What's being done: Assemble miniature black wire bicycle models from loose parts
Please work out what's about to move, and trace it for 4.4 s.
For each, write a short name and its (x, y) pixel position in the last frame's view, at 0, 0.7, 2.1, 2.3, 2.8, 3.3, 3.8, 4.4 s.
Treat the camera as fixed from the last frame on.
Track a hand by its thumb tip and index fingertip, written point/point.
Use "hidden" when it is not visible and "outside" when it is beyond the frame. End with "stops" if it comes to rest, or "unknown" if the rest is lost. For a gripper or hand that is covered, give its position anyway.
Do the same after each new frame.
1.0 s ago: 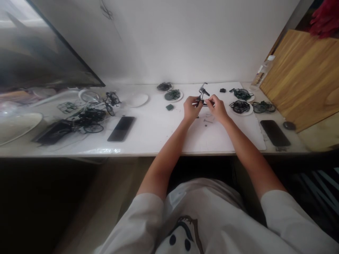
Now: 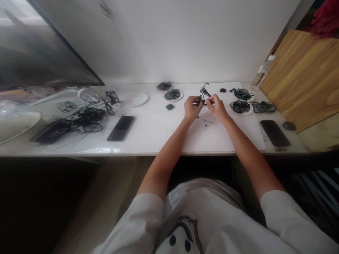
small black screwdriver: (209, 104) hidden hidden hidden hidden hidden hidden (213, 98)

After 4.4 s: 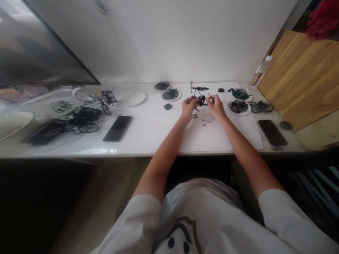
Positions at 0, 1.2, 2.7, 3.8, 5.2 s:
black miniature bicycle frame: (198, 96) (201, 96) (189, 92) (193, 93) (184, 89)
small black screwdriver: (211, 97) (211, 98) (201, 104) (204, 105) (204, 105)
left hand: (197, 98)/(196, 98) (196, 98)/(199, 98) (191, 96)/(191, 95) (196, 98)/(194, 96) (186, 93)/(184, 89)
right hand: (205, 98)/(209, 100) (205, 96)/(208, 100) (200, 111)/(202, 112) (205, 116)/(204, 116) (204, 113)/(204, 110)

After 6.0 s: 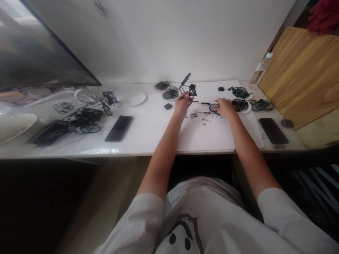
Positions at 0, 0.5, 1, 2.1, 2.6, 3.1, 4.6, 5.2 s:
black spoked miniature wheel: (214, 108) (206, 104) (195, 122) stops
right hand: (214, 109)/(215, 102) (206, 104)/(207, 104) (200, 122)/(199, 119) (203, 124)/(202, 123) (193, 123)/(194, 121) stops

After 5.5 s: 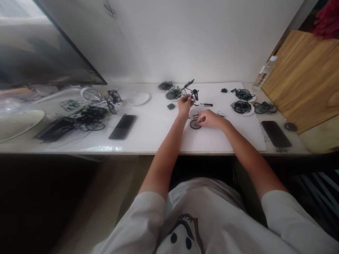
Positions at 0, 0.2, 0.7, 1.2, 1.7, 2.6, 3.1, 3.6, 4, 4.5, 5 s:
black miniature bicycle frame: (190, 92) (191, 93) (191, 92) (191, 92) (192, 92) (193, 91) (197, 92) (204, 95) stops
black spoked miniature wheel: (195, 124) (195, 124) (195, 124) (197, 123) (197, 119) (210, 102) (212, 100) (209, 102) (209, 103) (209, 102) (212, 101)
left hand: (190, 97)/(191, 95) (191, 97)/(191, 95) (192, 97)/(191, 95) (192, 97)/(191, 95) (192, 97)/(192, 95) (194, 96)/(193, 94) (197, 96)/(196, 94) (202, 100)/(201, 98) stops
right hand: (196, 125)/(196, 125) (196, 125)/(195, 124) (194, 127)/(193, 120) (195, 125)/(194, 119) (195, 123)/(193, 116) (205, 101)/(211, 99) (210, 97)/(215, 94) (210, 98)/(210, 100) (210, 97)/(211, 100) (209, 97)/(213, 100) (212, 97)/(215, 99)

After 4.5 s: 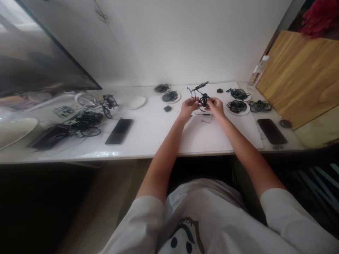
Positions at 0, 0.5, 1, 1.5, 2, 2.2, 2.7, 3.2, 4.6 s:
left hand: (200, 101)/(198, 99) (200, 101)/(199, 99) (201, 101)/(199, 99) (199, 101)/(197, 98) (197, 100)/(196, 98) (196, 100)/(195, 98) (196, 101)/(196, 98) (195, 100)/(195, 97) (195, 99)/(193, 95)
right hand: (205, 97)/(209, 100) (207, 97)/(211, 99) (207, 98)/(213, 94) (208, 98)/(212, 95) (206, 98)/(209, 95) (205, 97)/(209, 95) (206, 95)/(208, 96) (206, 95)/(206, 97) (201, 100)/(203, 104)

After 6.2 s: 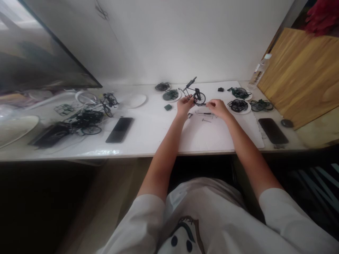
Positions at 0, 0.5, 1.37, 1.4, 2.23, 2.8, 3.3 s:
right hand: (206, 104)/(207, 108) (204, 117)/(205, 117) (202, 112)/(203, 111) (201, 112)/(202, 111) (201, 106)/(205, 102) (201, 107)/(205, 102) (202, 105)/(206, 100)

